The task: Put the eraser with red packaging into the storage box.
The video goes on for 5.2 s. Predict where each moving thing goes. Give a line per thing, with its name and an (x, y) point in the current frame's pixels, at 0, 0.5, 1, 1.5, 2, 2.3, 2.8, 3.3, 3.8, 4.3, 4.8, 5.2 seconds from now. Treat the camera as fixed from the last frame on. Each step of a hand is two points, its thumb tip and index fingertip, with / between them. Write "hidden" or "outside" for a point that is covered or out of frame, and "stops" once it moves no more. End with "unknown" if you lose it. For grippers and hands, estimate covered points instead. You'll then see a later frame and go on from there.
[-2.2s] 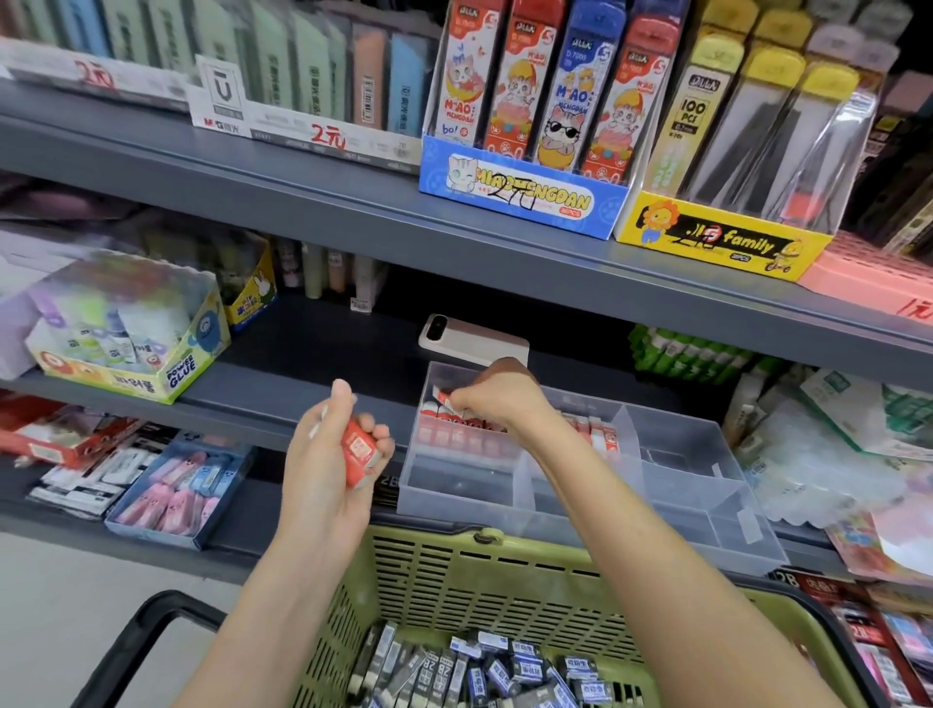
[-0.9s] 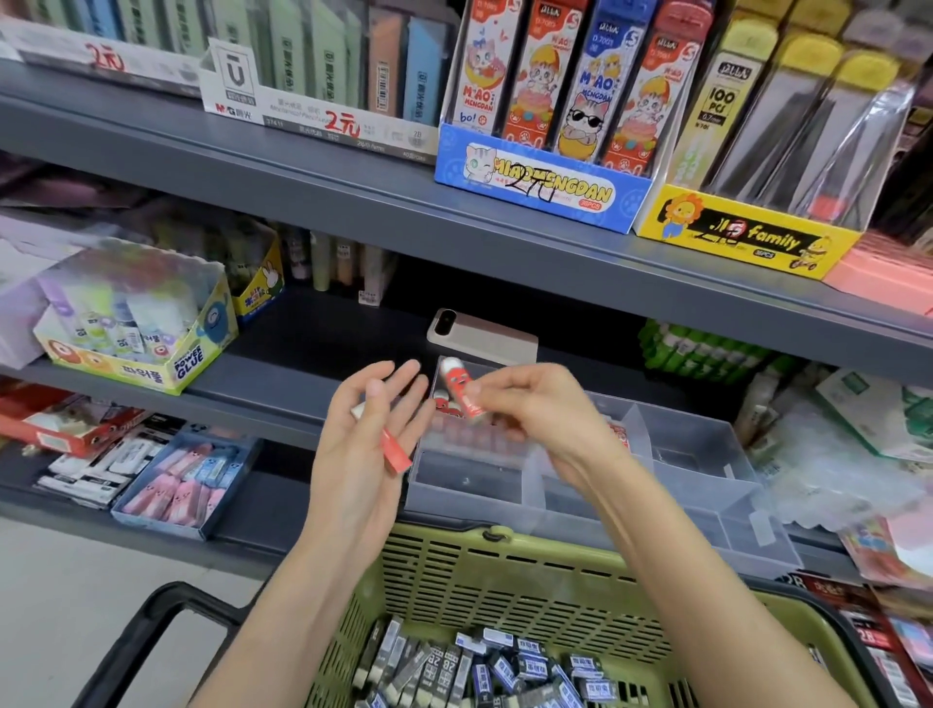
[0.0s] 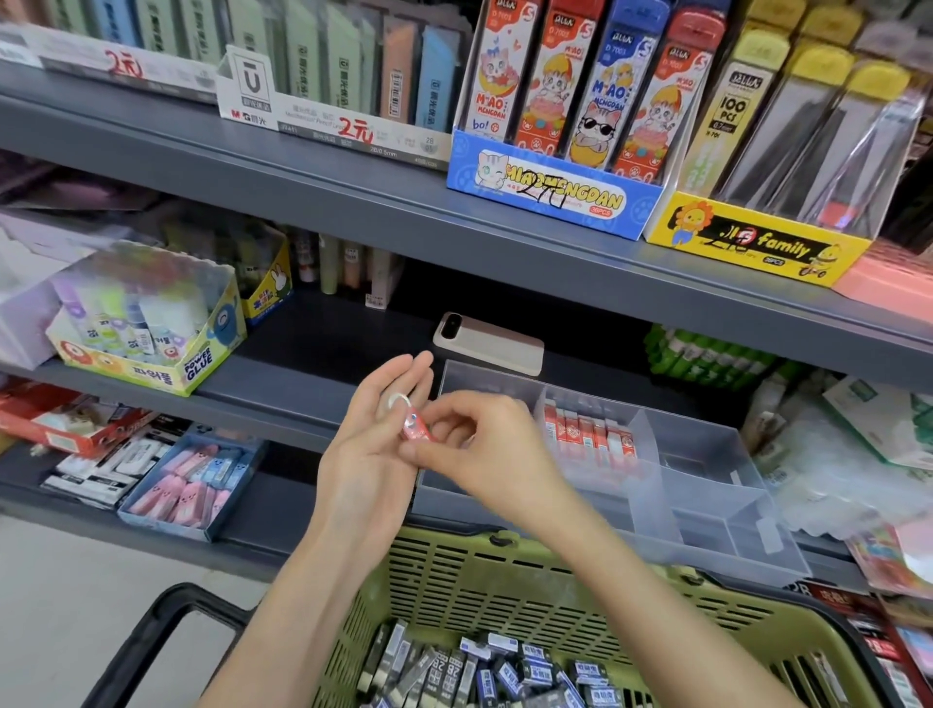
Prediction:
red-sleeved white eraser: (413, 425) (489, 402) (479, 413) (478, 425) stops
left hand: (405, 398)/(415, 357) (451, 418)/(446, 377) (462, 432)/(451, 380) (396, 557)/(406, 526) outside/(343, 681) outside/(342, 676) outside/(347, 670) outside/(344, 675) outside/(348, 677) outside/(345, 687) outside/(382, 695) outside
right hand: (396, 446)/(406, 433) (488, 390)/(507, 394) (482, 402)/(489, 428) outside outside outside outside outside outside outside outside outside

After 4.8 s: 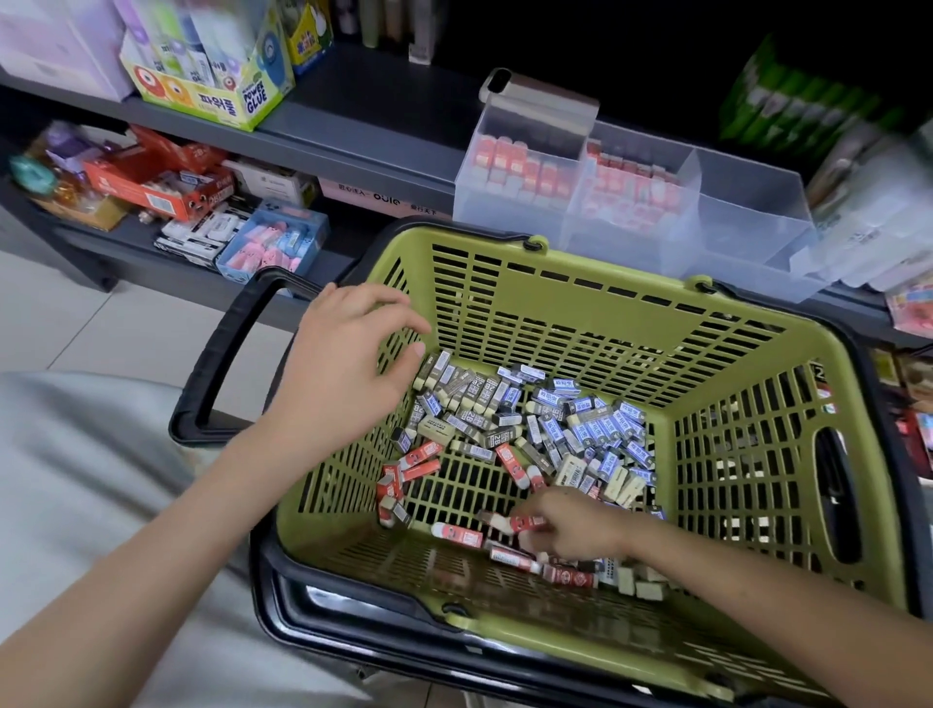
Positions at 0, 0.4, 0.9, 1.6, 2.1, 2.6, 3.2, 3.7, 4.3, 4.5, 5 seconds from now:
bunch of red-sleeved erasers: (518, 523) (501, 400) (447, 351) (435, 343) (450, 328) (421, 304) (396, 290) (421, 317) (393, 281) (400, 283) (403, 284)
left hand: (414, 345)/(426, 327) (551, 352)/(556, 378) (489, 331)/(490, 347) (499, 335)/(477, 342) (492, 309)/(499, 323) (464, 286)/(461, 284) (431, 261)/(420, 260) (468, 306)/(452, 298) (415, 235)/(421, 232) (406, 228)/(418, 233) (423, 238)/(430, 238)
right hand: (517, 536)/(506, 516) (504, 373)/(482, 385) (510, 475)/(558, 492) (492, 446)/(508, 469) (460, 341)/(470, 327) (423, 477)/(420, 435) (446, 451)/(453, 431) (421, 342)/(451, 331) (394, 475)/(401, 457) (390, 479)/(398, 465) (390, 491)/(393, 473)

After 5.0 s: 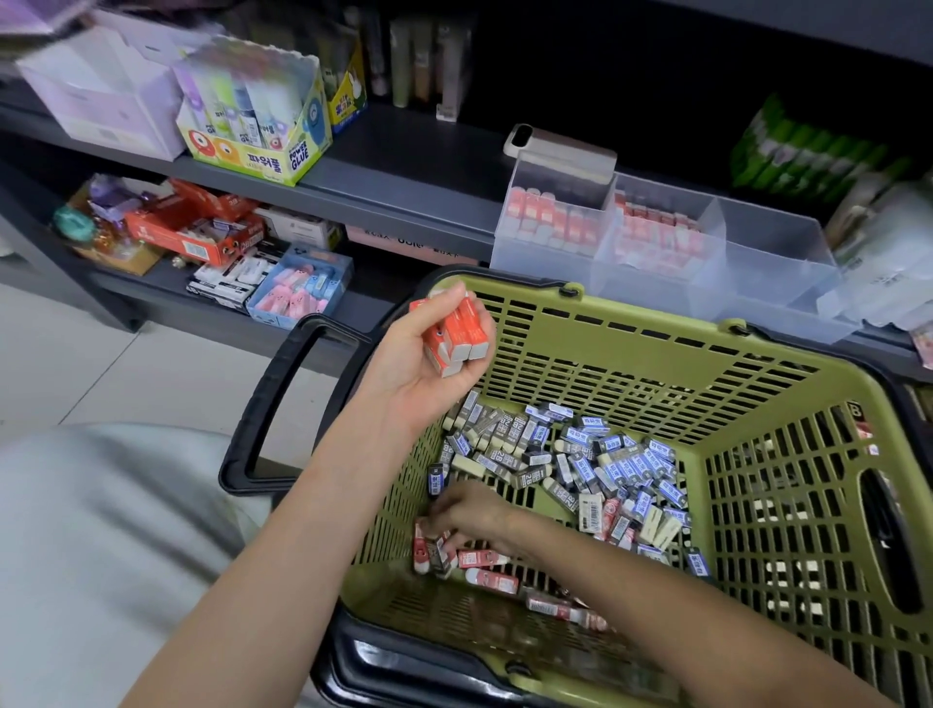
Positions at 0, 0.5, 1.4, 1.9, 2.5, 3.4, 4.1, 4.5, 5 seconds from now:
bunch of red-sleeved erasers: (453, 333) (486, 308) (575, 240) (504, 166) (489, 178) (481, 190) (472, 203) (477, 195) (458, 185)
red-sleeved white eraser: hidden (508, 440) (627, 206) (605, 178) (592, 220) hidden hidden hidden hidden
red-sleeved white eraser: hidden hidden hidden hidden hidden (557, 175) (564, 208) hidden hidden
left hand: (475, 291)/(478, 289) (546, 302)/(513, 285) (629, 234)/(609, 217) (539, 143)/(517, 143) (519, 152)/(506, 159) (482, 120)/(490, 156) (467, 132)/(476, 171) (464, 123)/(479, 162) (463, 134)/(480, 163)
right hand: (422, 535)/(424, 516) (505, 413)/(494, 408) (644, 218)/(644, 216) (598, 167)/(602, 151) (590, 192)/(595, 205) (550, 188)/(549, 158) (560, 193)/(560, 192) (543, 146)/(535, 148) (493, 192)/(480, 168)

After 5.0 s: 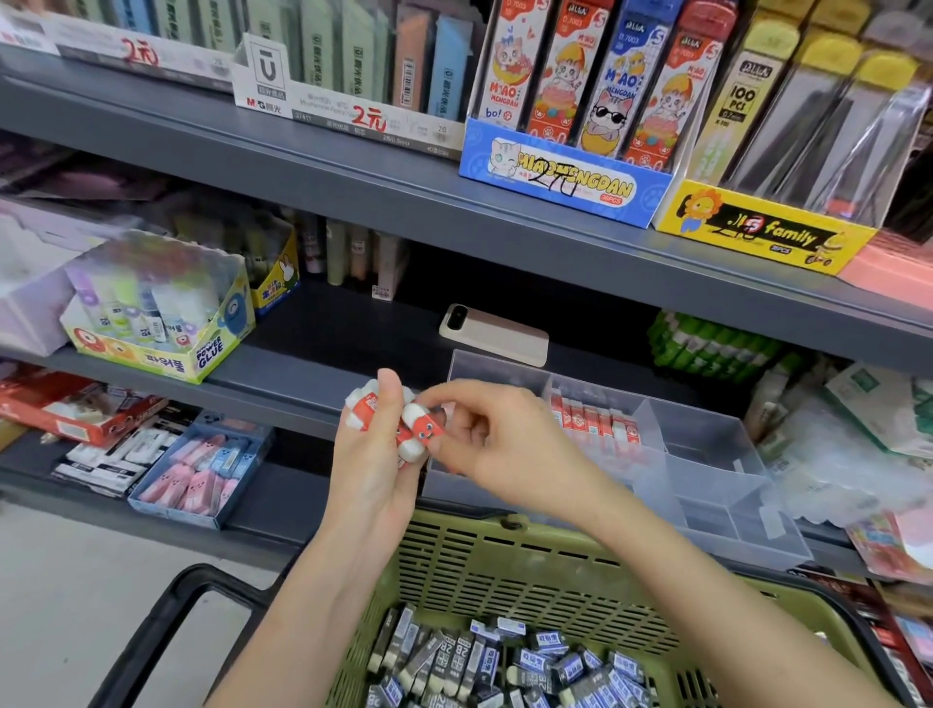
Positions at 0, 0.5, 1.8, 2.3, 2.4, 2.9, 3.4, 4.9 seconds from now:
bunch of red-sleeved erasers: (385, 419) (386, 424) (381, 420) (375, 423) (375, 422) (384, 420) (400, 425) (400, 431)
red-sleeved white eraser: (421, 423) (521, 380) hidden hidden hidden hidden hidden hidden
red-sleeved white eraser: hidden hidden (413, 414) (478, 371) (470, 376) (455, 394) hidden hidden
left hand: (390, 371)/(410, 390) (379, 375)/(388, 382) (396, 376)/(416, 382) (359, 371)/(384, 387) (357, 372)/(382, 385) (367, 368)/(401, 373) (385, 369)/(422, 354) (392, 377)/(412, 395)
right hand: (424, 432)/(409, 403) (517, 380)/(519, 354) (400, 429)/(407, 406) (470, 354)/(485, 350) (460, 362)/(473, 360) (460, 374)/(465, 381) (406, 414)/(397, 406) (438, 449)/(435, 436)

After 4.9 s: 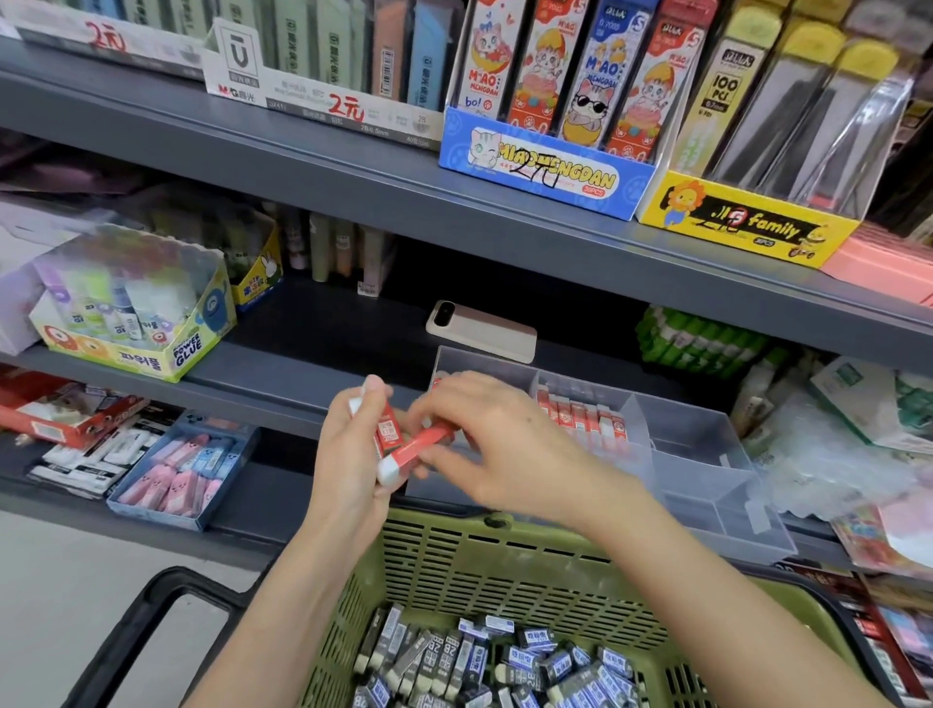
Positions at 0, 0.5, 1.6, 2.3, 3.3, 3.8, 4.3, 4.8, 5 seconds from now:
bunch of red-sleeved erasers: (382, 429) (377, 429) (387, 410) hidden hidden hidden hidden hidden hidden
red-sleeved white eraser: (413, 450) (448, 395) (473, 396) stops
red-sleeved white eraser: hidden hidden hidden (389, 425) (488, 407) (517, 397) (518, 404) stops
left hand: (373, 374)/(394, 392) (366, 375)/(385, 395) (402, 380)/(398, 373) (383, 404)/(405, 381) (452, 407)/(456, 360) (479, 447)/(472, 392) (480, 446)/(469, 390) (483, 580)/(491, 570) outside
right hand: (419, 447)/(417, 433) (453, 409)/(456, 398) (451, 347)/(449, 355) (502, 368)/(503, 376) (481, 417)/(468, 359) (510, 387)/(505, 369) (520, 386)/(524, 373) outside outside

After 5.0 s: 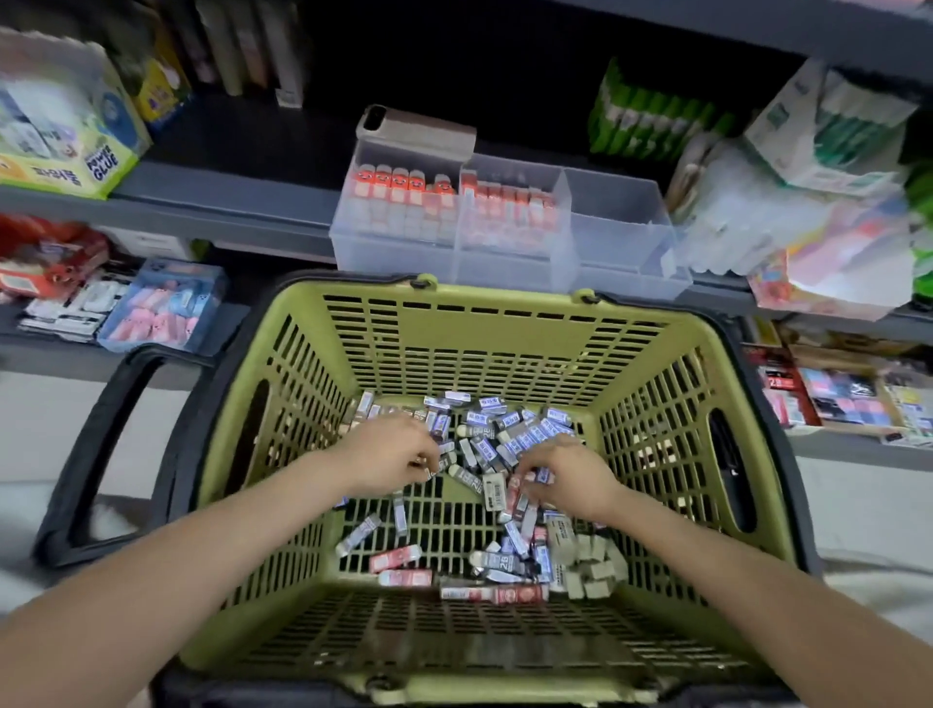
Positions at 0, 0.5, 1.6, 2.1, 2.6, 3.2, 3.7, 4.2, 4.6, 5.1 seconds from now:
bunch of red-sleeved erasers: hidden hidden (518, 506) (438, 440) (464, 485) (448, 458) (449, 464) (449, 459) (445, 429) (430, 433)
left hand: (431, 473)/(441, 465) (453, 512)/(470, 483) (531, 509)/(510, 495) (446, 440)/(448, 438) (503, 449)/(497, 477) (485, 476)/(461, 457) (490, 481)/(482, 479) (504, 462)/(495, 466) (485, 416)/(479, 425) (479, 450)/(458, 441)
right hand: (518, 483)/(517, 473) (527, 476)/(511, 459) (546, 488)/(528, 476) (511, 513)/(517, 509) (478, 471)/(479, 481) (545, 536)/(525, 526) (546, 562)/(543, 538) (509, 476)/(501, 466) (490, 551)/(482, 542) (495, 593)/(503, 575)

